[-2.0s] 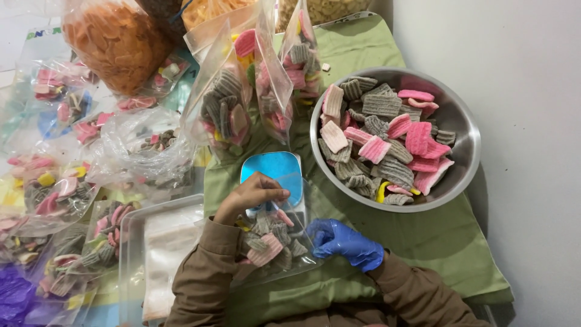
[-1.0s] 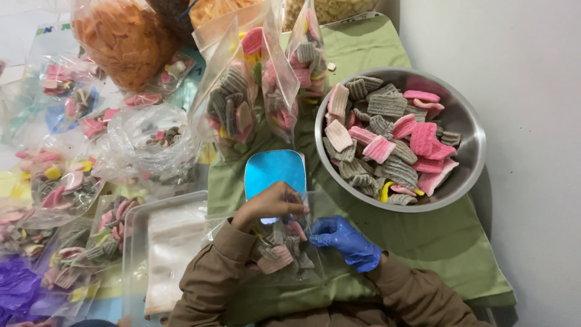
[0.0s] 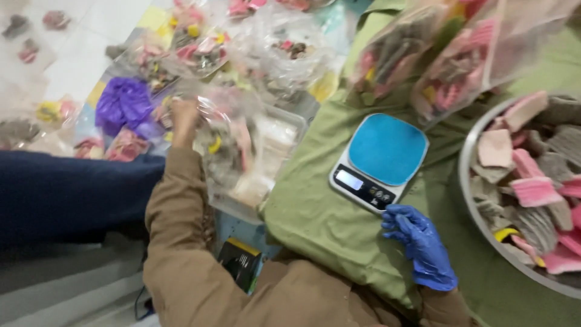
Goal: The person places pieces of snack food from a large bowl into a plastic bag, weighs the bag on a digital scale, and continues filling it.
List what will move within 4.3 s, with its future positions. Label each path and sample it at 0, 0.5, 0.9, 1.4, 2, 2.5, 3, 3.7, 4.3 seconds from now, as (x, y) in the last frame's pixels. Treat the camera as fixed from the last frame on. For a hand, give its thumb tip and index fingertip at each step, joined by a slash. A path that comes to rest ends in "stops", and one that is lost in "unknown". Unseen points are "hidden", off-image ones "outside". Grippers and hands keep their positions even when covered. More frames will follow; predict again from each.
clear bag of mostly grey and pale pink snacks: (227, 145) (177, 65) stops
empty clear zip bag: hidden hidden hidden hidden (249, 139) (341, 162) (371, 182) (364, 186) (365, 188)
zip pouch of mostly grey snacks: (395, 50) (395, 50) (395, 50) (395, 50) (395, 50) (395, 50) (395, 50) (395, 50) (229, 31)
left hand: (199, 101)/(200, 107) (235, 131)/(232, 126) (254, 159)/(228, 146) (249, 161)/(229, 150) (226, 139)/(227, 148) (306, 186)/(310, 179) (348, 234)/(356, 213) (391, 23)/(369, 5) (183, 9)/(189, 13)
right hand: (397, 217)/(389, 209) (397, 208)/(390, 202) (395, 203)/(389, 197) (396, 200)/(389, 194) (397, 203)/(390, 198) (412, 207)/(395, 203) (424, 201)/(406, 186) (414, 198)/(399, 189) (418, 198)/(400, 190)

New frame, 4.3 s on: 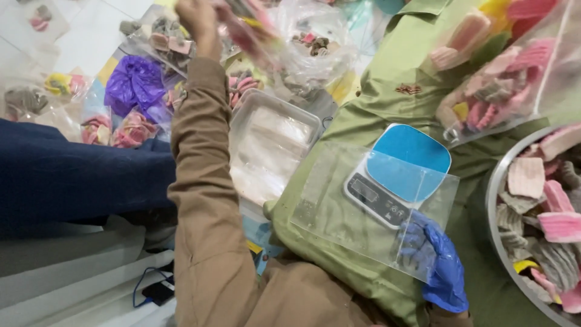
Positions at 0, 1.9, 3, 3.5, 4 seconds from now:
left hand: outside/(206, 3) (483, 101)/(459, 37) (376, 41)/(374, 28) unknown
right hand: (431, 226)/(412, 213) (456, 261)/(441, 224) (436, 224)/(414, 213) (432, 236)/(417, 225) (433, 238)/(415, 222)

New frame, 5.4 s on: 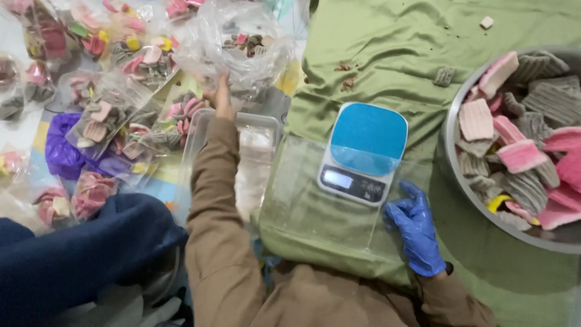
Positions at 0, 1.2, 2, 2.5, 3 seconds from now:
large crumpled clear bag of snacks: (241, 50) (236, 17) outside outside (548, 162)
left hand: (229, 68)/(207, 87) (249, 80)/(240, 65) (435, 130)/(480, 131) (445, 138)/(501, 168) (472, 172)/(495, 189)
right hand: (391, 207)/(405, 184) (394, 197)/(411, 178) outside outside outside

